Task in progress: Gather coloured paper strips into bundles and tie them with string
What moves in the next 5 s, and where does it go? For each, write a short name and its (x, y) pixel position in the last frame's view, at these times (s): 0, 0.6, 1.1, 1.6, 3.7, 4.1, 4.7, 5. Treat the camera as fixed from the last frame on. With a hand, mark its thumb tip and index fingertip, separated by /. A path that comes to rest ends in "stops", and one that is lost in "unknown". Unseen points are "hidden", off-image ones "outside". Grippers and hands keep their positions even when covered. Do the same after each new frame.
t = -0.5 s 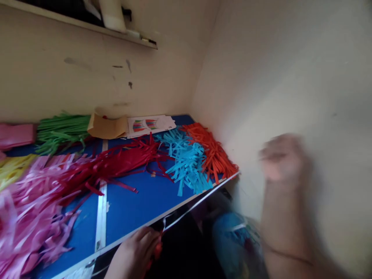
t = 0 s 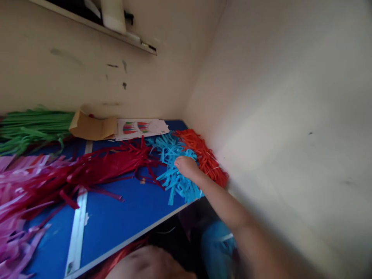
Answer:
light blue fringed paper bundle: (176, 172) (177, 166) (184, 154) (162, 154) (108, 207) (123, 215) (127, 216) (126, 216)
right hand: (179, 163)/(178, 166) (179, 158)/(177, 158) (199, 127)/(196, 127) (156, 144)/(153, 144) (129, 224)/(121, 228) (139, 223)/(129, 227) (139, 205)/(141, 207) (140, 206)/(142, 208)

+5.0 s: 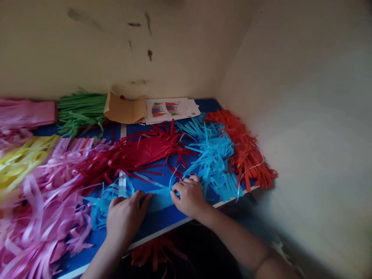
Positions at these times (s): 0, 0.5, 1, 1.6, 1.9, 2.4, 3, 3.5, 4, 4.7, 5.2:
light blue fringed paper bundle: (160, 199) (158, 199) (165, 194) (159, 194) (153, 196) (158, 200) (160, 197) (162, 196) (158, 200) (159, 198) (163, 194)
left hand: (149, 193)/(142, 200) (146, 193)/(140, 198) (144, 199)/(150, 196) (143, 203)/(150, 198) (146, 203)/(151, 202) (147, 206)/(145, 208) (145, 200)/(143, 201) (154, 202)/(156, 200) (141, 212)/(146, 210) (145, 204)/(147, 202) (157, 200)/(157, 200)
right hand: (172, 191)/(174, 193) (174, 191)/(176, 193) (183, 190)/(177, 182) (177, 199)/(171, 192) (170, 198)/(166, 194) (168, 195)/(174, 196) (173, 187)/(180, 186) (171, 191)/(172, 192) (171, 194)/(175, 193) (173, 190)/(175, 187) (169, 191)/(172, 191)

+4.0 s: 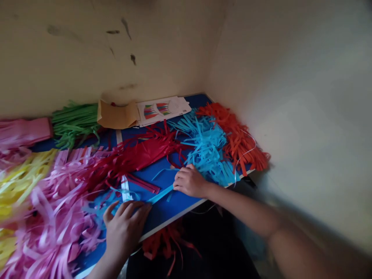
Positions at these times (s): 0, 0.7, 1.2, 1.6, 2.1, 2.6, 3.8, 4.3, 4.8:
light blue fringed paper bundle: (161, 195) (161, 194) (165, 189) (162, 189) (164, 196) (164, 196) (167, 229) (160, 235) (153, 240)
left hand: (145, 207)/(151, 206) (149, 200)/(151, 199) (159, 194)/(160, 195) (155, 192)/(158, 193) (146, 210)/(152, 207) (150, 202)/(153, 202) (159, 231)/(164, 228) unknown
right hand: (173, 188)/(176, 187) (173, 184)/(176, 181) (169, 185)/(173, 185) (165, 186)/(167, 186) (177, 188)/(179, 189) (176, 187)/(178, 187) (162, 231)/(169, 219) (177, 144)/(174, 146) (186, 140)/(182, 139)

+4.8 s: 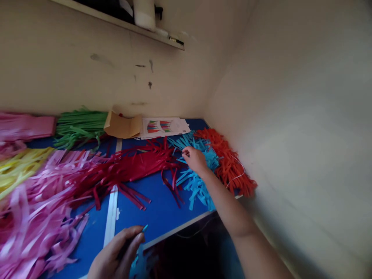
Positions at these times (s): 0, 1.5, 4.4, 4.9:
white string: (237, 177) (237, 177) hidden (181, 232)
light blue fringed paper bundle: (138, 256) outside outside (167, 276)
left hand: (143, 239)/(141, 232) (163, 255)/(163, 252) (164, 248)/(157, 248) (167, 250)/(165, 248)
right hand: (183, 157)/(180, 155) (164, 246)/(165, 247) (167, 250)/(168, 260) (198, 203)/(194, 218)

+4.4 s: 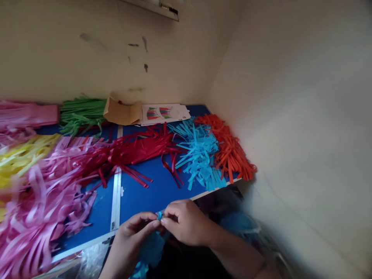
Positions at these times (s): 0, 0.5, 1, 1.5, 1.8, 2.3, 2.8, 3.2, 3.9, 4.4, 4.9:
white string: hidden (179, 209) (233, 169) stops
light blue fringed paper bundle: (152, 244) (165, 242) (149, 236) stops
dark red fringed paper bundle: (137, 150) (137, 150) (137, 150) (137, 157) (147, 179) (149, 177) (145, 181) (145, 180) (146, 182) (146, 182) (150, 180)
left hand: (160, 219)/(155, 219) (165, 223)/(164, 221) (150, 191)/(155, 193) (100, 160)/(89, 149) (151, 192)/(151, 180) (133, 201)/(140, 190) (143, 185)/(142, 188) (137, 175)/(134, 177) (136, 173)/(131, 181) (136, 174)/(131, 179) (140, 183)/(142, 182)
right hand: (163, 221)/(164, 229) (191, 181)/(188, 195) (184, 148)/(181, 148) (157, 163)/(158, 164) (162, 185)/(165, 188) (161, 190)/(164, 188) (156, 178)/(158, 179) (154, 172)/(158, 171) (158, 167)/(160, 168) (158, 168)/(161, 169) (161, 172)/(159, 169)

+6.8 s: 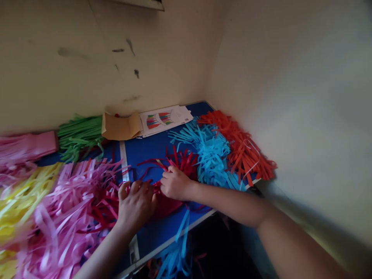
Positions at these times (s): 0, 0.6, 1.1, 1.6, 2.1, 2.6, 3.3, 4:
left hand: (153, 191)/(154, 190) (154, 193)/(154, 192) (151, 193)/(155, 195) (151, 191)/(153, 193) (143, 208)/(153, 202) (147, 203)/(154, 199) (150, 195)/(147, 201) (154, 195)/(158, 191)
right hand: (163, 185)/(166, 188) (161, 188)/(163, 188) (164, 190)/(166, 187) (159, 188)/(163, 186) (171, 189)/(171, 191) (172, 190)/(173, 190) (172, 188)/(177, 188) (163, 186)/(166, 188)

